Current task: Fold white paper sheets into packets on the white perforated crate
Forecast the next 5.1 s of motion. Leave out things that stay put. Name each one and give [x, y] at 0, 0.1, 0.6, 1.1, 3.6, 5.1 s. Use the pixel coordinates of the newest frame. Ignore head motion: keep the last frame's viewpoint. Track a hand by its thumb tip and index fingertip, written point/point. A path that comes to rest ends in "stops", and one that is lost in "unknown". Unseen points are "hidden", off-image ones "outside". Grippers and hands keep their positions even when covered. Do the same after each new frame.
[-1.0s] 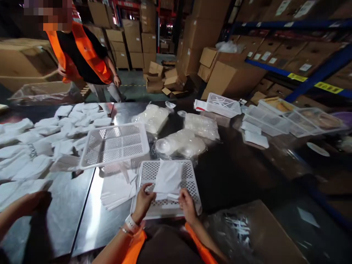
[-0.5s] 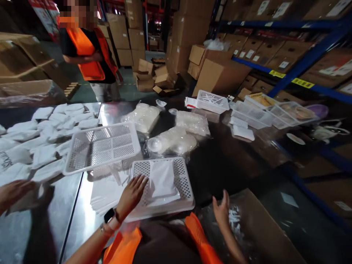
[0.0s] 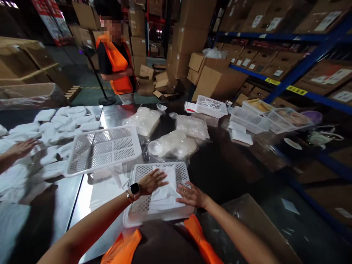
white paper packet: [164, 188] [166, 188] [169, 192] [166, 181] [100, 208] hidden
left hand: [159, 187]/[168, 183] [159, 187]/[169, 183] [158, 202]/[166, 202] [154, 184]/[156, 192] [93, 207]/[99, 203] [116, 184]/[119, 186]
right hand: [182, 198]/[177, 199] [184, 194]/[180, 193] [181, 202]/[171, 202] [178, 180]/[181, 189] [151, 200]/[148, 190] unknown

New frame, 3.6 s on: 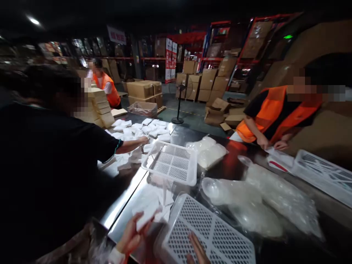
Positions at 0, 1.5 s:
left hand: [144, 207]/[147, 206] [162, 199]/[162, 202]

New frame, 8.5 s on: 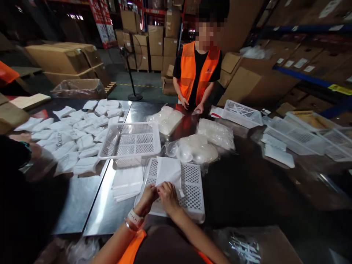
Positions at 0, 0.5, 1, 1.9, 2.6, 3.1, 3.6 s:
white paper packet: [169, 176] [170, 183] [171, 191] [170, 178] [171, 178] [174, 177] [148, 174]
right hand: [159, 190]/[157, 192] [220, 201]/[211, 201] [209, 202]/[207, 195] [184, 179]/[185, 189] [184, 174]/[183, 179] [175, 173]/[176, 166] [175, 174]/[166, 177]

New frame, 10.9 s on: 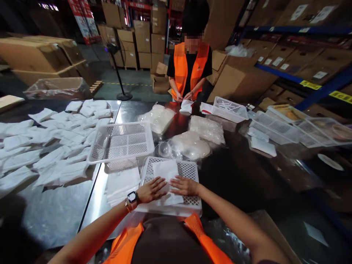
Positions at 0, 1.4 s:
white paper packet: [167, 182] [168, 171]
left hand: [159, 195]/[167, 193] [156, 167]/[156, 168]
right hand: [178, 193]/[171, 194] [179, 172]/[178, 175]

